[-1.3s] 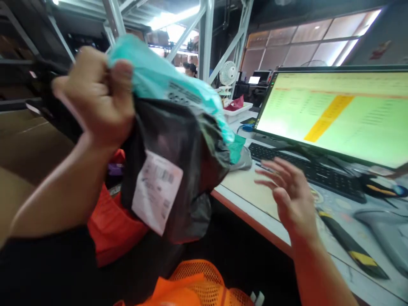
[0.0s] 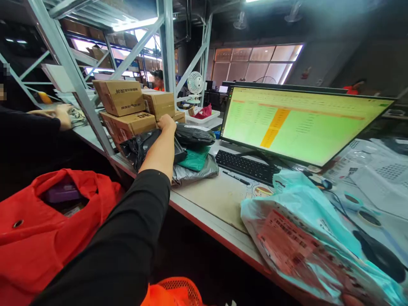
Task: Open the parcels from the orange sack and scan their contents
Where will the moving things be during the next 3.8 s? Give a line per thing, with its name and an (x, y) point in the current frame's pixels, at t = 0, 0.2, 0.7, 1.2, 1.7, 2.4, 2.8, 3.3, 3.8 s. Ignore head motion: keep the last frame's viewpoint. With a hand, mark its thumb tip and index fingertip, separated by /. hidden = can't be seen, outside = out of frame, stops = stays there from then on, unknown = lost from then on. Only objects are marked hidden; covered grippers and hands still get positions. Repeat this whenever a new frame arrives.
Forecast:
light blue plastic mailer: hidden hidden (242, 220) (251, 201) (237, 208) stops
grey barcode scanner: (319, 228) (319, 228) (319, 228) (319, 228) (319, 219) (277, 193) (320, 225) (323, 230) (326, 235)

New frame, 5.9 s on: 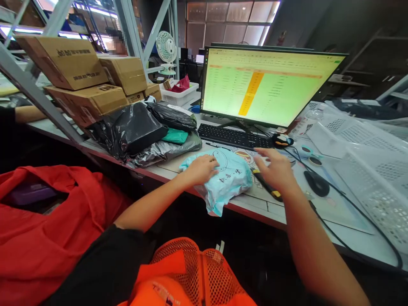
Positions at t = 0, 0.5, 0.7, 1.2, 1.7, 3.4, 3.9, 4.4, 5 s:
light blue plastic mailer: (221, 177) (219, 185) (211, 182) (212, 186) (184, 223) hidden hidden hidden hidden
grey barcode scanner: (289, 176) (289, 176) (289, 176) (289, 176) (289, 176) (289, 176) (289, 176) (289, 176) (279, 149)
white Sbeauty product package: hidden hidden (207, 174) (203, 185) (196, 235) (156, 231) (206, 172) (231, 183) (236, 187)
left hand: (217, 171)/(218, 168) (222, 179)/(217, 182) (217, 191)/(216, 195) (190, 188)/(180, 175) (203, 245)/(202, 204) (126, 234)/(127, 220) (175, 165)/(172, 158) (226, 211)/(236, 212) (230, 219)/(241, 218)
right hand: (254, 157)/(252, 151) (202, 161)/(197, 157) (200, 156)/(200, 158) (205, 161)/(204, 165) (203, 217)/(210, 227) unknown

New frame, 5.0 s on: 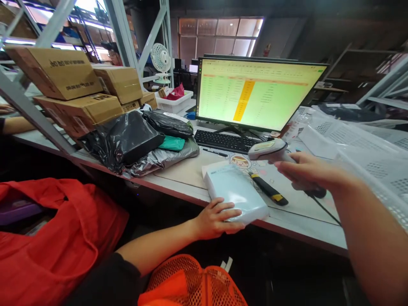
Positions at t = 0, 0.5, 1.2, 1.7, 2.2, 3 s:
grey barcode scanner: (274, 153) (266, 151) (288, 179) stops
white Sbeauty product package: (235, 193) (232, 190) (202, 156) (207, 162) hidden hidden
left hand: (231, 228)/(242, 226) (222, 218)/(234, 214) (192, 169)/(180, 161) (187, 171)/(179, 162) (193, 177)/(193, 173) (175, 144)/(178, 152)
right hand: (269, 165)/(280, 171) (263, 160)/(269, 165) (245, 156)/(245, 150) (222, 159)/(220, 142) unknown

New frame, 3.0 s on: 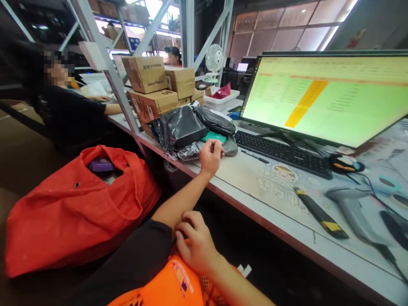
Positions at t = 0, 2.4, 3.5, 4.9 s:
boxy black mailer with white label: (180, 128) (260, 188) (252, 183) (255, 186)
grey barcode scanner: (357, 212) hidden hidden (360, 196)
left hand: (221, 139)/(221, 147) (238, 169)/(231, 178) (233, 167)/(227, 177) (234, 166)/(226, 176)

